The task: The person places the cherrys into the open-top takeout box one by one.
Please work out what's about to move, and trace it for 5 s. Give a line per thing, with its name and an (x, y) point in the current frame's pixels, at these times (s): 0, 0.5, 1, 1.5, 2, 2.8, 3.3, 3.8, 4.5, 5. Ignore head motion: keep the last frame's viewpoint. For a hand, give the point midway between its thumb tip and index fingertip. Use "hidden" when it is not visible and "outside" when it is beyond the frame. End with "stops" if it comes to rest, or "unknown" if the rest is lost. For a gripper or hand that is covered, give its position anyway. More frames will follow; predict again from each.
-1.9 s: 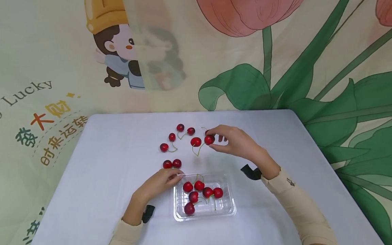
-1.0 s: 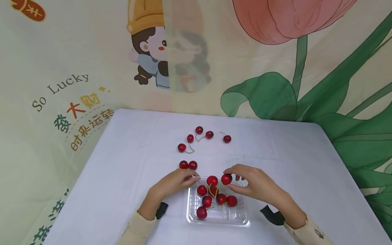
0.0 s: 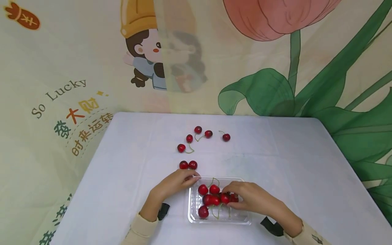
right hand: (224, 203) (223, 201) (225, 198) (229, 183) (227, 157) (205, 151) (199, 151) (194, 150) (189, 152) (189, 152)

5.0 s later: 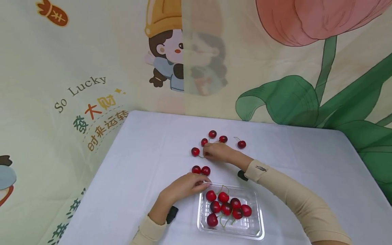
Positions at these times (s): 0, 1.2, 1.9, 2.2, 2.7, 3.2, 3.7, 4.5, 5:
pair of red cherries with joined stems: (200, 147) (206, 149) (215, 144) (219, 143) (228, 153) (227, 181) (221, 203) (221, 207) (224, 211)
right hand: (205, 157) (211, 155) (223, 152) (230, 152) (242, 166) (241, 195) (234, 216) (231, 224) (231, 223)

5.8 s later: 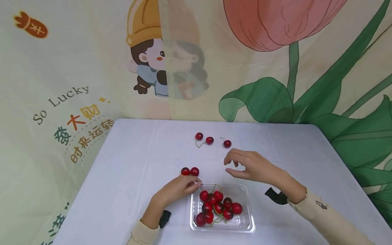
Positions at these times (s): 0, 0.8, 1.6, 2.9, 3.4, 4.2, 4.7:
pair of red cherries with joined stems: (205, 139) (205, 139) (205, 139) (207, 137) (213, 132) (223, 136) (230, 149)
right hand: (225, 170) (215, 141) (207, 141) (210, 138) (216, 135) (227, 139) (236, 152)

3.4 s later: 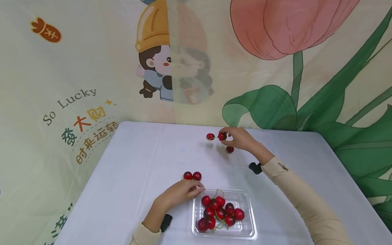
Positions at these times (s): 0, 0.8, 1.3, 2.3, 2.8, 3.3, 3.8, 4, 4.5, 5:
pair of red cherries with joined stems: (216, 137) (227, 140) (233, 153) (235, 198) (232, 203) (232, 205) (232, 205) stops
right hand: (220, 140) (231, 144) (239, 157) (241, 201) (237, 209) (235, 211) (236, 212) (236, 210) (241, 192) (240, 158)

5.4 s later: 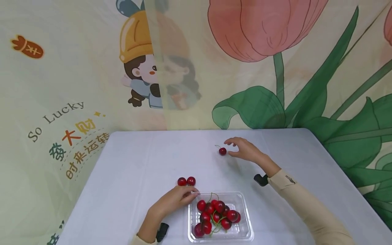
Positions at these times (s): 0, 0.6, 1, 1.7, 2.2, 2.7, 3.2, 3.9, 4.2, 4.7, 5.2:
single dark red cherry: (222, 151) (222, 151) (222, 151) (223, 150) (225, 147) (226, 150) (227, 161) (223, 198) (221, 213) (218, 223) (217, 224)
right hand: (226, 150) (221, 151) (221, 153) (222, 153) (224, 151) (225, 153) (227, 165) (221, 202) (219, 217) (215, 228) (214, 228)

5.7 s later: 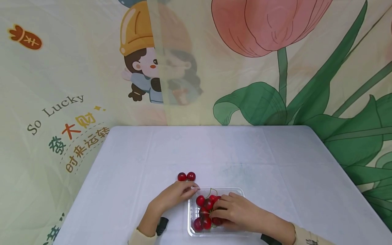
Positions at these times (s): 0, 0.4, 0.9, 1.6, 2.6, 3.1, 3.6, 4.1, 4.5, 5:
pair of touching red cherries: (186, 176) (186, 176) (186, 176) (186, 176) (186, 178) (186, 178) (187, 178) (187, 178) (192, 171) (203, 156)
right hand: (214, 224) (215, 222) (219, 184) (192, 162) (182, 184) (181, 184) unknown

